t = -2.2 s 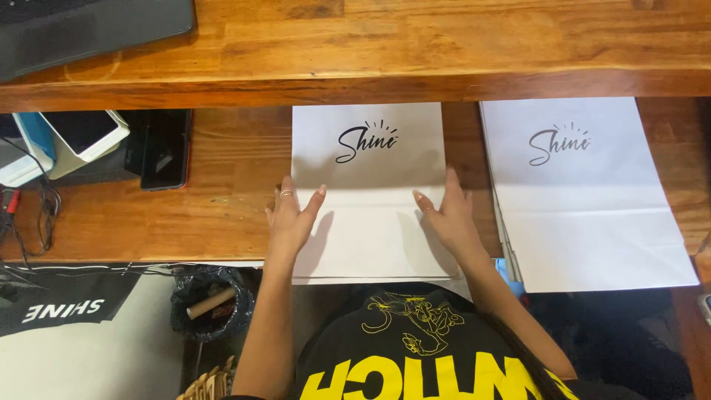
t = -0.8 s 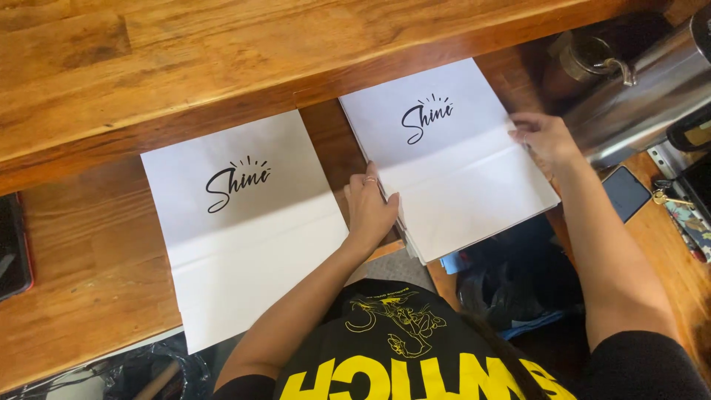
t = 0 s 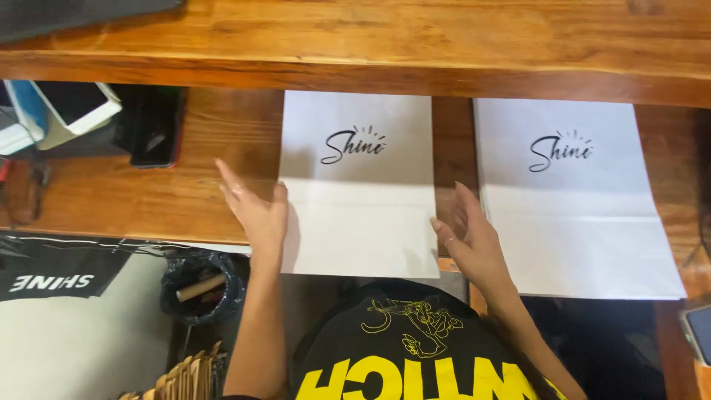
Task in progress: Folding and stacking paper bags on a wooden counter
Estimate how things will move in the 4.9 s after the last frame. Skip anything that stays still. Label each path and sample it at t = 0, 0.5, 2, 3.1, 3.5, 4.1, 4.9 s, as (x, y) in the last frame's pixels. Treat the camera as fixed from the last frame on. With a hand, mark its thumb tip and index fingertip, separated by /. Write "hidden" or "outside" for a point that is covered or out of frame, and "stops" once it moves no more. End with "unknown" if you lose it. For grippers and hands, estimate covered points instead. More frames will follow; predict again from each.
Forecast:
white paper bag with black Shine logo: (359, 183) (355, 189) (566, 200) (336, 185) (327, 186) (398, 195) (547, 187)
left hand: (287, 189)/(221, 161) (274, 190)/(238, 170) (505, 192)/(476, 169) (268, 166)/(253, 155) (235, 184)/(244, 162) (316, 202)/(293, 151) (502, 216)/(477, 175)
right hand: (436, 224)/(463, 186) (420, 181)/(450, 169) (629, 179)/(644, 188) (405, 162)/(421, 156) (396, 192)/(422, 176) (483, 200)/(499, 169) (589, 196)/(614, 167)

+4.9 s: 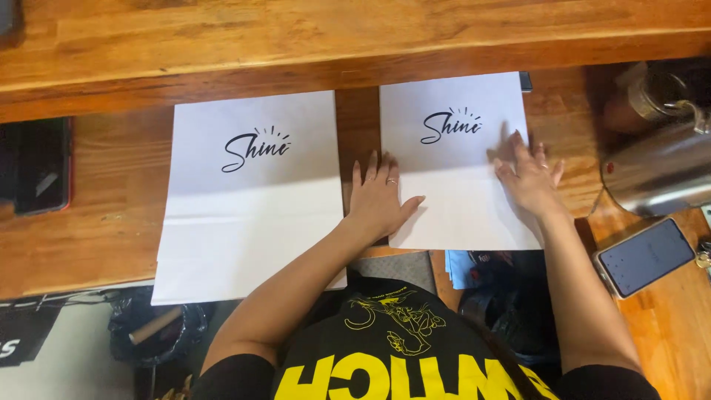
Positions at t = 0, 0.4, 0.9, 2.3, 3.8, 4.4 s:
white paper bag with black Shine logo: (253, 196) (253, 196) (240, 198) (467, 159) (464, 155) hidden
white paper bag with gray Shine logo: hidden hidden hidden (255, 197) (309, 180) (462, 160)
left hand: (420, 198)/(393, 162) (233, 207)/(177, 179) (160, 238)/(136, 218) (406, 199)/(389, 170) (219, 198)/(209, 161) (392, 184)/(386, 152)
right hand: (497, 164)/(514, 133) (350, 236)/(354, 194) (317, 212)/(343, 181) (523, 168)/(545, 146) (406, 172)/(419, 141) (529, 166)/(540, 147)

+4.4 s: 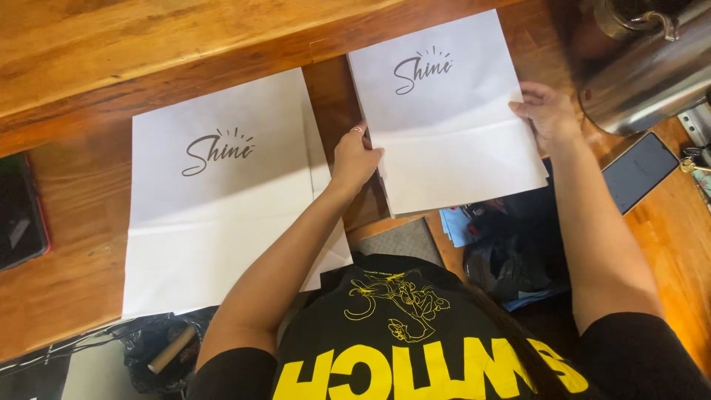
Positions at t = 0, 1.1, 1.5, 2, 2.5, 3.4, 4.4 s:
white paper bag with gray Shine logo: (444, 113) (393, 137) (393, 137) hidden hidden hidden hidden
white paper bag with gray Shine logo: (222, 194) (227, 206) (305, 167) (450, 117) (449, 115) (434, 131) hidden
plain white paper bag: hidden (241, 190) (241, 190) (241, 190) (241, 190) (255, 196) (447, 121)
left hand: (379, 153)/(366, 122) (131, 243)/(123, 237) (185, 212)/(184, 194) (379, 154)/(367, 149) (399, 135)/(362, 129) (168, 212)/(164, 213) (366, 110)/(364, 95)
right hand: (509, 107)/(516, 85) (277, 196)/(282, 175) (376, 134)/(378, 115) (518, 86)/(520, 71) (509, 93)/(520, 78) (310, 157)/(325, 138) (513, 84)/(519, 66)

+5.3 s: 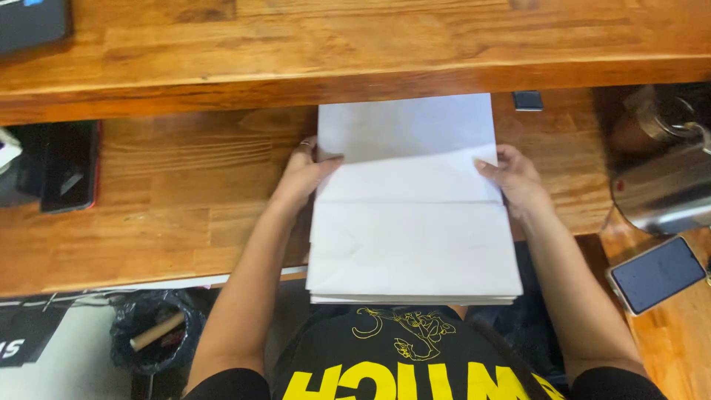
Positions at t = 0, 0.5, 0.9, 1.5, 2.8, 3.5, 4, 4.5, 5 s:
white paper bag with gray Shine logo: hidden hidden hidden hidden (299, 201) (318, 219) (503, 198) (491, 193) (475, 198)
plain white paper bag: (409, 196) (286, 197) (277, 205) (330, 206) (495, 190) (495, 190) hidden hidden hidden
left hand: (349, 160)/(331, 138) (207, 190)/(192, 168) (197, 212)/(186, 197) (257, 216)/(213, 161) (228, 187)/(205, 183) (229, 223)/(215, 224) (445, 241)/(425, 240) (456, 248)/(430, 219) (335, 208)/(319, 174)
right hand: (473, 164)/(483, 151) (342, 162)/(355, 148) (353, 194)/(382, 173) (415, 193)/(439, 155) (369, 196)/(386, 186) (411, 169)/(416, 154) (572, 175)/(577, 165) (552, 177)/(561, 166) (500, 170)/(515, 154)

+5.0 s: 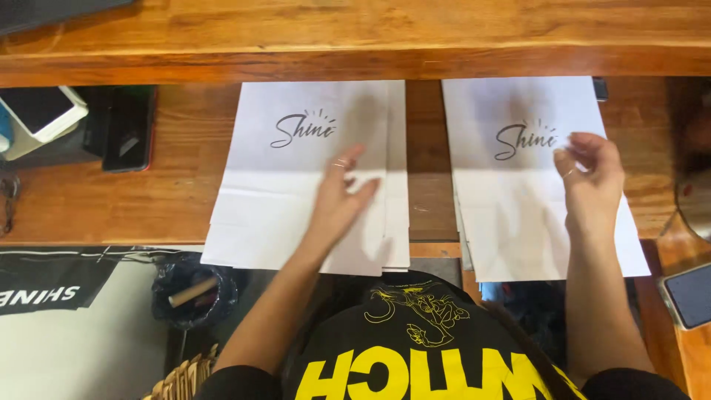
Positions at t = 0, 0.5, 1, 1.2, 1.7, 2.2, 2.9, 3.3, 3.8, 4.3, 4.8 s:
white paper bag with black Shine logo: hidden hidden hidden (304, 183) (304, 183) (304, 183) (334, 180) (334, 188) (513, 189) (533, 181) (532, 181)
white paper bag with gray Shine logo: (302, 176) (299, 179) (368, 187) (461, 185) (533, 183) (530, 180) (530, 180) (530, 180) hidden hidden hidden
left hand: (373, 184)/(359, 148) (233, 195)/(222, 182) (279, 185)/(278, 155) (383, 204)/(380, 174) (474, 214)/(453, 173) (268, 184)/(222, 164) (214, 195)/(209, 173) (249, 203)/(252, 162) (438, 228)/(436, 195) (484, 221)/(458, 178) (253, 176)/(211, 154)
right hand: (552, 157)/(571, 140) (370, 169)/(385, 160) (439, 160)/(451, 132) (537, 162)/(546, 139) (598, 168)/(612, 152) (403, 237)/(411, 185) (395, 186)/(422, 164) (407, 187)/(415, 175) (604, 192)/(606, 159) (612, 187)/(620, 167) (431, 209)/(455, 166)

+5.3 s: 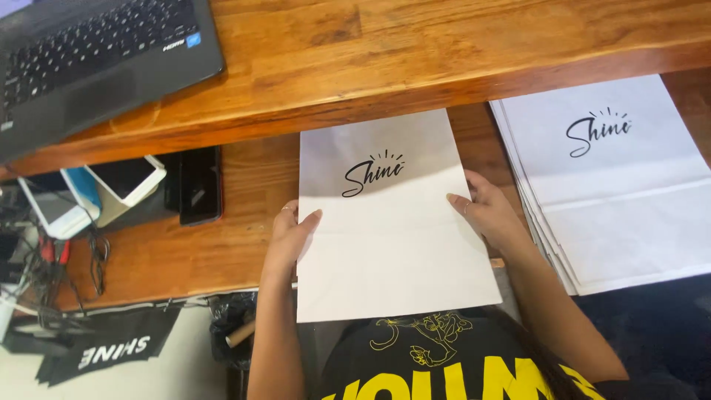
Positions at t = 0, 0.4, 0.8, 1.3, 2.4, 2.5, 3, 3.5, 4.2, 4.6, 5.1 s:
white paper bag with black Shine logo: (389, 216) (523, 205) (628, 184) (612, 185) (386, 214) (384, 214) (383, 224) (401, 224) (609, 210) (600, 209) (602, 176)
left hand: (321, 213)/(314, 205) (434, 216)/(430, 197) (543, 204)/(538, 187) (546, 201)/(498, 171) (316, 212)/(294, 199) (318, 215)/(290, 201) (302, 252)/(299, 225) (340, 259)/(315, 215) (551, 266)/(513, 222) (447, 259)/(440, 230) (351, 240)/(342, 223)
right hand: (448, 197)/(453, 172) (597, 164)/(597, 136) outside (696, 165)/(704, 172) (442, 188)/(455, 179) (453, 193)/(473, 172) (451, 233)/(465, 198) (493, 217)/(492, 198) (658, 197)/(685, 171) (665, 178)/(684, 162) (670, 144)/(678, 135)

